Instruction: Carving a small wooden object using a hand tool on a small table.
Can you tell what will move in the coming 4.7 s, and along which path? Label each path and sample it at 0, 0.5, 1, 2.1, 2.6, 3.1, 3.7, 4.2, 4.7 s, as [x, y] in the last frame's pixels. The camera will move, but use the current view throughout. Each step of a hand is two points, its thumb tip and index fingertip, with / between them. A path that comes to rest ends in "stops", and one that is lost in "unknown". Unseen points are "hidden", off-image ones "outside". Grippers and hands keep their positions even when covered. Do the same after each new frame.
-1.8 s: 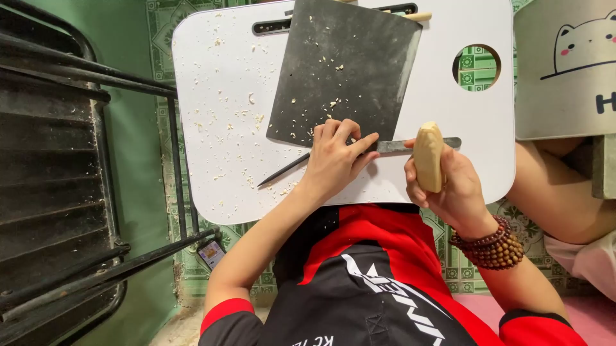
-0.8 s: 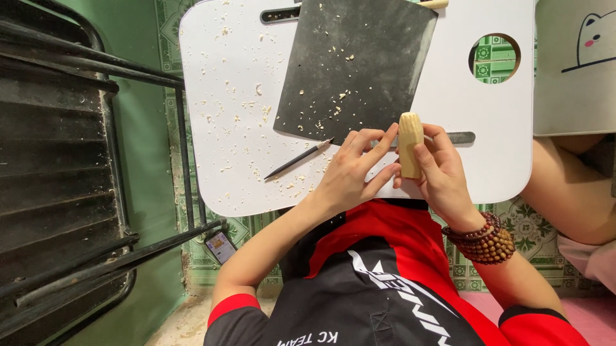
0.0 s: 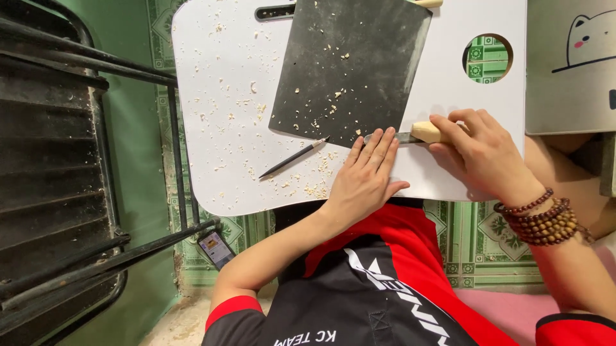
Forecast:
pale wooden carving block: [435, 132] [425, 137] [438, 138] [416, 139] [422, 136] [469, 144] [416, 145] [404, 153] [400, 150]
left hand: [407, 183]/[393, 138] [411, 194]/[392, 138] [405, 201]/[392, 139] [403, 200]/[391, 140] [405, 198]/[392, 137] [414, 189]/[397, 133] [428, 165]/[412, 98] [385, 107]/[407, 103] [401, 150]/[412, 128]
right hand: [435, 146]/[433, 116] [429, 148]/[422, 122] [446, 150]/[438, 122] [425, 152]/[414, 125] [431, 149]/[420, 122] [482, 149]/[464, 128] [444, 125]/[396, 137] [424, 129]/[382, 147] [424, 121]/[379, 147]

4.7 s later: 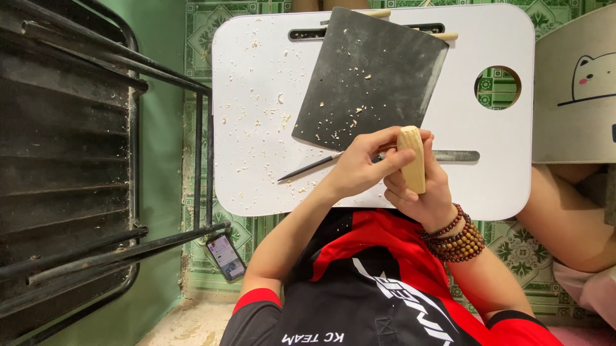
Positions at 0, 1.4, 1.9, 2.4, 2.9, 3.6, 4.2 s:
pale wooden carving block: [412, 160] [250, 163] [274, 123] [213, 113] [267, 163] [341, 168] [348, 176]
black-handled craft knife: [311, 166] [311, 166] [311, 166] [294, 172] [367, 151] [395, 174] [382, 184]
left hand: [414, 158]/[425, 139] [220, 155]/[260, 139] [249, 113]/[280, 102] [195, 104]/[203, 87] [264, 173]/[283, 141] [364, 180]/[358, 153] [381, 199]/[362, 175]
right hand: [435, 136]/[392, 156] [305, 167]/[291, 148] [357, 112]/[332, 68] [299, 173]/[291, 162] [363, 160]/[356, 145] [400, 184]/[389, 172] [386, 188]/[378, 176]

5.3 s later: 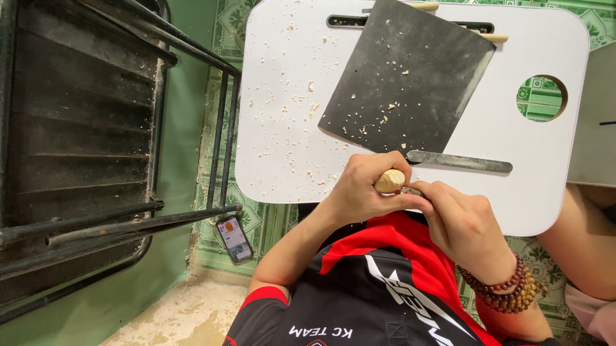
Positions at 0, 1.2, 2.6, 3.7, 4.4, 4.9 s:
black-handled craft knife: [412, 191] [421, 182] [411, 183] [412, 182] [404, 180] [402, 189]
left hand: [426, 209]/[401, 188] [430, 195]/[405, 181] [425, 198]/[401, 172] [425, 200]/[404, 166] [423, 191]/[399, 168] [421, 204]/[398, 174]
right hand: [422, 202]/[415, 187] [422, 189]/[415, 175] [414, 188]/[410, 179] [414, 187]/[410, 178] [416, 184]/[413, 177] [407, 194]/[405, 184]

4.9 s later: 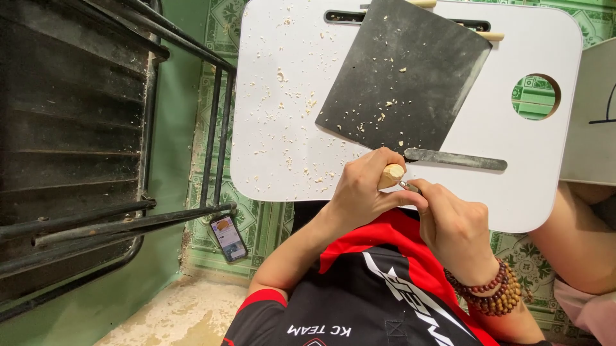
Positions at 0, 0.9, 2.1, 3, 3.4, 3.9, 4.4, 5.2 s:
pale wooden carving block: [390, 176] [387, 178] [391, 182] [379, 176] [384, 174] [381, 175] [386, 171] [441, 176]
black-handled craft knife: [410, 187] [404, 188] [412, 192] [469, 181] [462, 197] [443, 151] [401, 143] [408, 158]
left hand: [426, 202]/[402, 172] [429, 204]/[393, 178] [431, 211]/[400, 188] [342, 138]/[391, 149] [349, 142]/[395, 147] [353, 133]/[394, 166] [351, 140]/[411, 140] [408, 163]/[422, 145]
right hand: [411, 192]/[409, 182] [416, 194]/[405, 175] [421, 201]/[417, 179] [453, 184]/[451, 159] [444, 181]/[432, 163] [443, 160]/[433, 148] [410, 174]/[410, 149] [433, 183]/[428, 151]

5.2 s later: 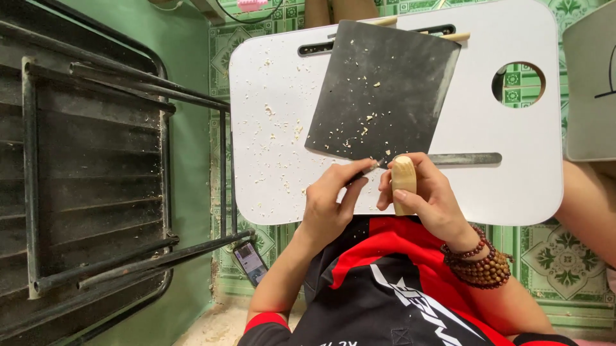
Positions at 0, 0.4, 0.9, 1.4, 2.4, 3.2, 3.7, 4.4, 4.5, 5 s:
pale wooden carving block: [404, 185] [405, 190] [407, 198] [406, 195] [407, 208] [403, 196] [395, 185] stops
black-handled craft knife: [363, 173] [384, 194] [383, 203] [382, 200] [383, 211] [360, 187] [374, 189] [376, 195] stops
left hand: [366, 177]/[371, 161] [376, 198]/[388, 183] [376, 208]/[385, 192] [372, 203]/[381, 189] [376, 214]/[384, 200] [358, 195]/[367, 175] [366, 202]/[375, 184] [373, 205]/[381, 184] [371, 205]/[379, 183] [367, 205]/[375, 183]
right hand: [396, 192]/[389, 163] [389, 202]/[393, 175] [383, 208]/[392, 191] [383, 209]/[391, 193] [382, 215]/[392, 218] [399, 196]/[378, 172] [389, 191]/[379, 168] [386, 188]/[379, 168] [384, 188]/[379, 168] [381, 184]/[376, 179]

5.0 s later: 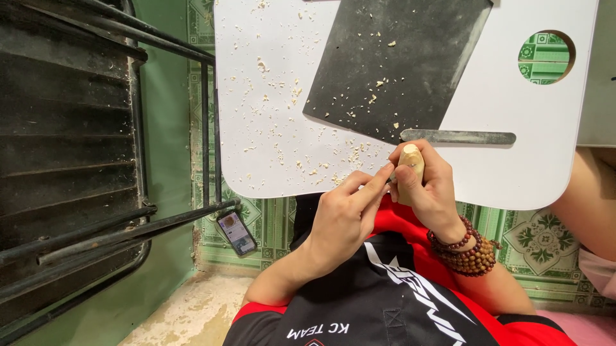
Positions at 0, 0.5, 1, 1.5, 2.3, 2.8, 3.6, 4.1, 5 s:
right hand: [400, 166]/[392, 159] [400, 168]/[392, 148] [400, 174]/[389, 144] [396, 174]/[388, 151] [394, 174]/[387, 162] [393, 173]/[387, 165] [390, 177]/[387, 159] [387, 177]/[385, 165] [388, 176]/[389, 159]

